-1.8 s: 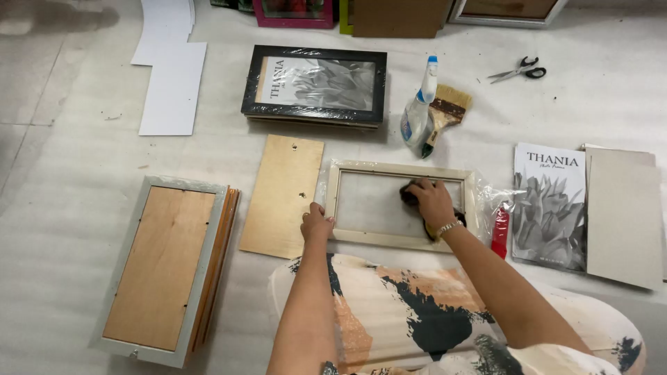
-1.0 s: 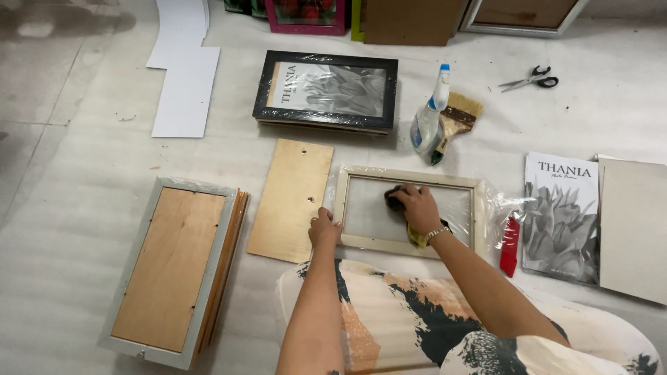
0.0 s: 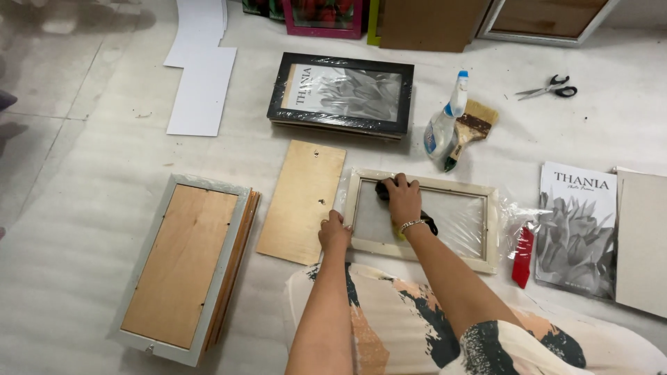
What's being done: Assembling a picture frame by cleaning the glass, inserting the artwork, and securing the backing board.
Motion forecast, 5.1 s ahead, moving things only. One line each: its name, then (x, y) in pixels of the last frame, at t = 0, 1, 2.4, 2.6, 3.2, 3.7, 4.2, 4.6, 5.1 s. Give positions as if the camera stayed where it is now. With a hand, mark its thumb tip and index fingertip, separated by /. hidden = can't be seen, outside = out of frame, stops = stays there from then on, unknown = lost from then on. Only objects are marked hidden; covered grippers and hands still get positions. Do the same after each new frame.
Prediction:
black and yellow cleaning cloth: (397, 205) (378, 202) (412, 235) (413, 206) (437, 248) (443, 222) (457, 231) (461, 241) (460, 230)
right hand: (395, 194)/(384, 182) (376, 191)/(364, 182) (412, 229)/(396, 221) (414, 199)/(402, 188) (442, 240)/(426, 230) (446, 215)/(436, 198) (465, 222)/(454, 205) (470, 232)/(461, 215) (476, 218)/(477, 209)

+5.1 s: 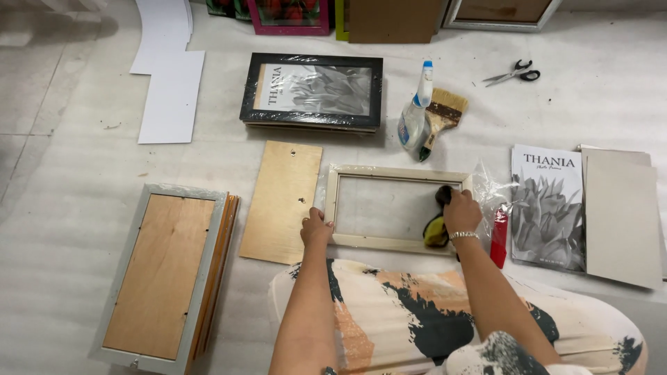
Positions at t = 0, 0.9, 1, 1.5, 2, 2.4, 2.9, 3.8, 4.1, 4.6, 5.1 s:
black and yellow cleaning cloth: (439, 218) (435, 229) (435, 217) (439, 252) (436, 210) (431, 246) (425, 204) (387, 214) (366, 230) (367, 208) (357, 196)
right hand: (453, 204)/(453, 196) (450, 214)/(457, 213) (451, 200)/(458, 199) (447, 234)/(456, 235) (447, 194)/(453, 189) (436, 240)/(420, 229) (430, 196)/(422, 181) (388, 210)/(375, 195) (370, 233)/(352, 222) (369, 203)/(356, 190) (358, 189)/(344, 180)

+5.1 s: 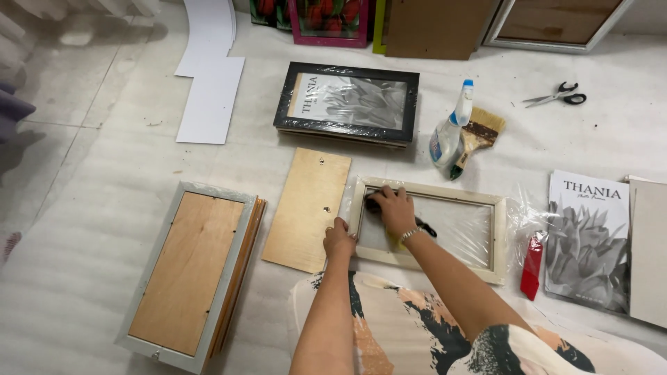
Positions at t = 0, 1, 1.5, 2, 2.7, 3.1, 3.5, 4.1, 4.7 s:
black and yellow cleaning cloth: (386, 215) (384, 241) (393, 236) (418, 215) (436, 224) (444, 265) (454, 230) (462, 265) (462, 258)
right hand: (387, 208)/(373, 198) (382, 228)/(369, 223) (395, 231)/(378, 220) (419, 209)/(408, 193) (444, 212)/(432, 199) (452, 255)/(440, 237) (466, 215)/(454, 201) (474, 252)/(471, 233) (478, 244)/(489, 239)

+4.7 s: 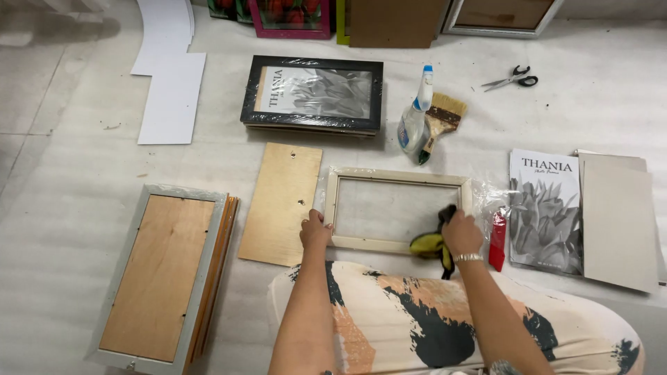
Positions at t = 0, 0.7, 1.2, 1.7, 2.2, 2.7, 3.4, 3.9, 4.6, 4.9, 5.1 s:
black and yellow cleaning cloth: (436, 240) (430, 208) (349, 212) (384, 223) (399, 231) (353, 231) (414, 245) (360, 240) (417, 236) (354, 228) (364, 229)
right hand: (449, 225)/(459, 219) (447, 193)/(458, 190) (353, 194)/(364, 185) (392, 211)/(395, 198) (412, 215)/(421, 206) (356, 219)/(349, 203) (422, 227)/(417, 210) (360, 219)/(348, 219) (417, 229)/(401, 232) (349, 221)/(342, 225) (361, 221)/(353, 225)

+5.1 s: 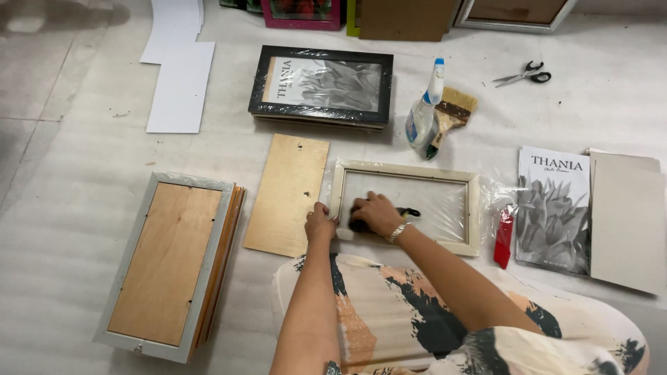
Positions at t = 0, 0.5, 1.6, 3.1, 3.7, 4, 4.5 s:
black and yellow cleaning cloth: (368, 222) (466, 241) (460, 234) (348, 203) (389, 216) (364, 206) (379, 201)
left hand: (337, 218)/(326, 214) (336, 218)/(327, 214) (336, 218)/(326, 213) (334, 216)/(323, 211) (345, 206)/(333, 192) (390, 207)/(375, 187) (394, 184)/(394, 177)
right hand: (365, 214)/(356, 218) (466, 227)/(449, 229) (462, 221)/(444, 218) (350, 190)/(343, 174) (396, 199)/(410, 187) (394, 181)/(376, 191) (502, 225)/(497, 217)

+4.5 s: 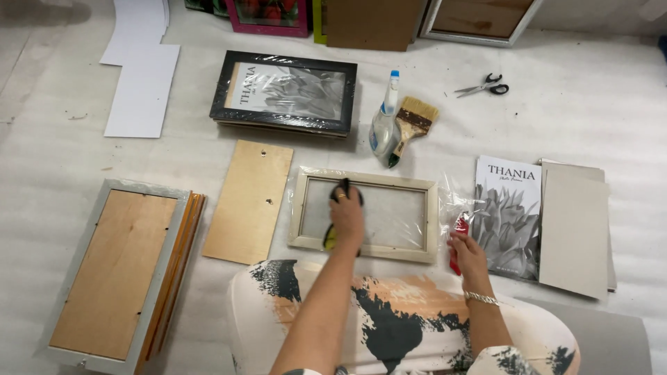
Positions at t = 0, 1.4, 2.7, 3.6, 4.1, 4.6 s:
black and yellow cleaning cloth: (338, 214) (393, 214) (366, 213) (357, 202) (335, 242) (327, 220)
left hand: (353, 197)/(353, 190) (409, 212)/(419, 206) (372, 211)/(382, 201) (361, 199)/(368, 186) (345, 234)/(353, 228) (337, 214)/(347, 208)
right hand: (456, 239)/(453, 231) (439, 229)/(434, 224) (421, 238)/(421, 237) stops

